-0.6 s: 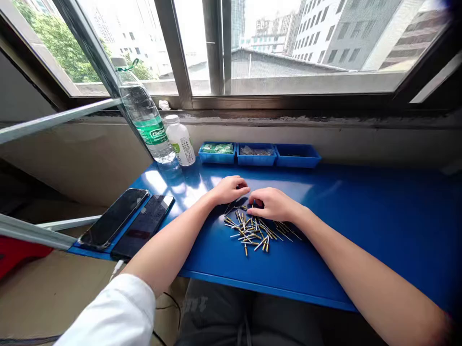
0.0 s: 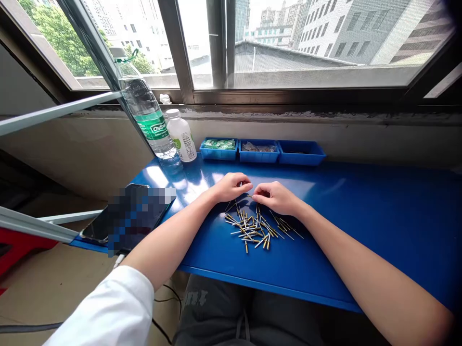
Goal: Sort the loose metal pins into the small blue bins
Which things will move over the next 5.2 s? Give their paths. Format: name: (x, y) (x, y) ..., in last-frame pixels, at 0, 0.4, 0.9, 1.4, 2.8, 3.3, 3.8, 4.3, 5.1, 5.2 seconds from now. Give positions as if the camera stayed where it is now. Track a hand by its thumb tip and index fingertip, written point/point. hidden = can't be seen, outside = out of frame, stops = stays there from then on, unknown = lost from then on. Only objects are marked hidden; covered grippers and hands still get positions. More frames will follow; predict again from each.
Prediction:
metal pin with brass end: (250, 196) (254, 185) (255, 177) (255, 179) (313, 153) hidden hidden hidden hidden hidden
metal pin with brass end: hidden (259, 206) (259, 206) (259, 206) (259, 206) (259, 206) (259, 206) (253, 200) (255, 182) (254, 182)
left hand: (253, 185)/(251, 189) (254, 184)/(252, 190) (251, 178)/(252, 178) (250, 177)/(251, 174) (245, 184)/(243, 186) (245, 184)/(244, 186) (245, 185)/(244, 186) (247, 183)/(247, 185) (251, 185)/(259, 182) (251, 183)/(256, 181)
right hand: (253, 197)/(256, 202) (253, 187)/(254, 190) (259, 182)/(258, 182) (260, 184)/(257, 186) (313, 153)/(315, 158) (276, 177)/(276, 178) (264, 202)/(254, 202) (258, 197)/(254, 199) (251, 188)/(258, 189) (251, 189)/(256, 187)

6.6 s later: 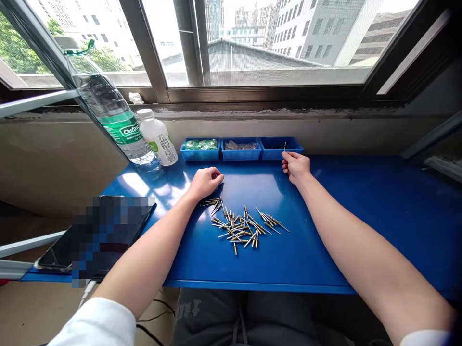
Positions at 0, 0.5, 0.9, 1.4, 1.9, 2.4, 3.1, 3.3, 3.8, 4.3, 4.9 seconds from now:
metal pin with brass end: hidden hidden hidden (245, 211) (245, 211) (245, 211) (242, 189) (241, 188) (239, 185) (252, 160) (284, 151)
left hand: (223, 176)/(221, 179) (224, 177)/(222, 180) (224, 179)/(223, 181) (227, 182)/(225, 183) (228, 184)/(228, 185) (229, 185)/(228, 186) (244, 193)/(238, 196) (245, 195)/(236, 196) (242, 181)/(238, 184) (236, 175)/(233, 177) (226, 174)/(226, 177)
right hand: (281, 152)/(282, 154) (282, 152)/(283, 154) (265, 166)/(264, 169) (240, 192)/(240, 192) (250, 197)/(241, 199) (247, 211)/(243, 211) (241, 183)/(249, 194) (237, 184)/(244, 194) (239, 192)/(238, 190) (253, 167)/(253, 169) (286, 154)/(286, 157)

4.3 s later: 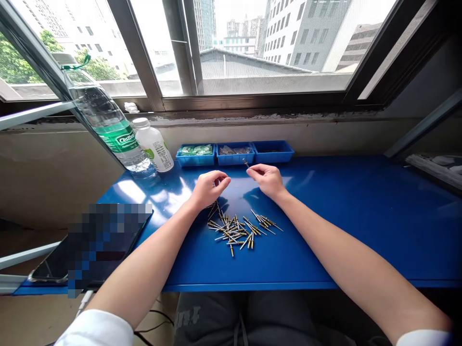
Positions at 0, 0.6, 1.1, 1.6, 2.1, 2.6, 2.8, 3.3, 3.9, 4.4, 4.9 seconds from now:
metal pin with brass end: (246, 164) (277, 154) (283, 151) hidden hidden hidden hidden hidden hidden hidden hidden
metal pin with brass end: hidden hidden hidden hidden hidden hidden hidden (224, 215) (231, 190) (233, 182) (233, 182)
left hand: (231, 179)/(229, 181) (222, 179)/(221, 182) (222, 181)/(222, 183) (223, 183)/(223, 185) (225, 186)/(226, 187) (224, 184)/(227, 186) (224, 185)/(226, 187) (223, 185)/(226, 187) (229, 189)/(234, 183) (233, 186)/(235, 182) (231, 186)/(234, 166)
right hand: (247, 170)/(247, 172) (278, 157)/(279, 160) (282, 155)/(283, 157) (281, 153)/(278, 159) (236, 196)/(233, 192) (218, 222)/(220, 211) (222, 216)/(221, 212) (225, 215)/(224, 213) (231, 190)/(233, 176) (233, 183)/(235, 177) (235, 183)/(235, 177)

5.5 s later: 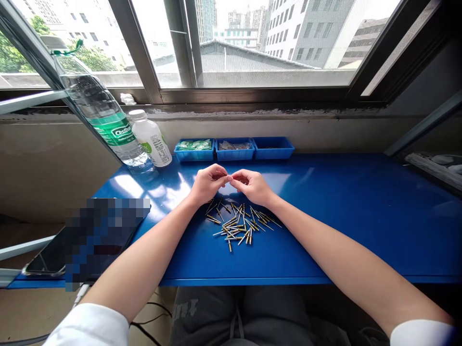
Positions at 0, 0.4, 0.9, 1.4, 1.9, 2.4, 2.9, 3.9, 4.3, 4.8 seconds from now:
metal pin with brass end: (230, 177) (240, 165) (286, 147) hidden hidden hidden hidden hidden hidden hidden
metal pin with brass end: hidden hidden hidden hidden (243, 208) (241, 208) (241, 207) (235, 180) stops
left hand: (233, 179)/(227, 177) (225, 169)/(225, 169) (220, 174)/(220, 171) (221, 176)/(221, 176) (222, 183)/(223, 182) (221, 184)/(223, 183) (221, 183)/(223, 183) (234, 182)/(235, 183) (233, 184)/(236, 175) (234, 177)/(230, 174)
right hand: (230, 182)/(228, 181) (245, 169)/(245, 172) (282, 148)/(284, 154) (285, 144)/(286, 153) (242, 192)/(241, 189) (242, 212)/(238, 206) (241, 206)/(241, 206) (233, 183)/(236, 184) (235, 182)/(236, 182) (230, 186)/(228, 186)

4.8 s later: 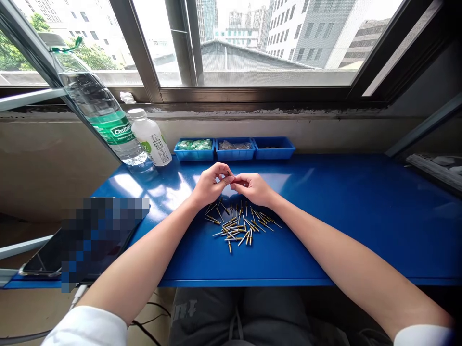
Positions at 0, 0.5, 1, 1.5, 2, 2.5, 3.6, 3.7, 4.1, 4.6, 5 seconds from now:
metal pin with brass end: (233, 179) (239, 166) (273, 149) (271, 150) (270, 150) (263, 163) (238, 172) (237, 176) (237, 170) (238, 169) (282, 146)
left hand: (234, 177)/(231, 174) (233, 176)/(230, 168) (177, 153)/(165, 148) (170, 146)/(143, 145) (168, 140)/(145, 147) (214, 156)/(210, 157) (237, 178)/(237, 174) (239, 179)/(237, 180) (236, 176)/(239, 171) (233, 171)/(233, 163) (218, 168)/(216, 166)
right hand: (230, 186)/(228, 186) (241, 173)/(241, 179) (272, 152)/(270, 157) (269, 151)/(267, 159) (269, 150)/(266, 158) (268, 153)/(266, 155) (245, 176)/(237, 171) (240, 177)/(234, 176) (239, 171)/(237, 168) (246, 167)/(241, 167) (283, 150)/(283, 153)

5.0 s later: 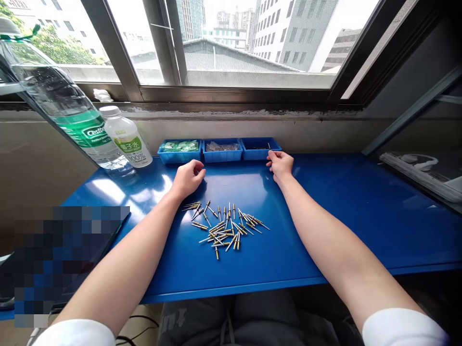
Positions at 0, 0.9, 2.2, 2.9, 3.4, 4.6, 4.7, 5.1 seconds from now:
metal pin with brass end: (234, 210) (234, 210) (234, 210) (230, 212) (225, 184) (224, 180) (224, 180) (233, 166)
left hand: (205, 170)/(204, 168) (208, 175)/(207, 174) (216, 181)/(215, 183) (217, 182)/(216, 184) (223, 179)/(221, 185) (221, 179)/(220, 179) (221, 179)/(220, 178) (220, 176)/(219, 166)
right hand: (270, 150)/(270, 154) (268, 148)/(267, 153) (230, 214)/(224, 211) (231, 213)/(229, 211) (227, 185)/(228, 185) (227, 184)/(226, 182) (227, 186)/(227, 183) (238, 170)/(236, 169)

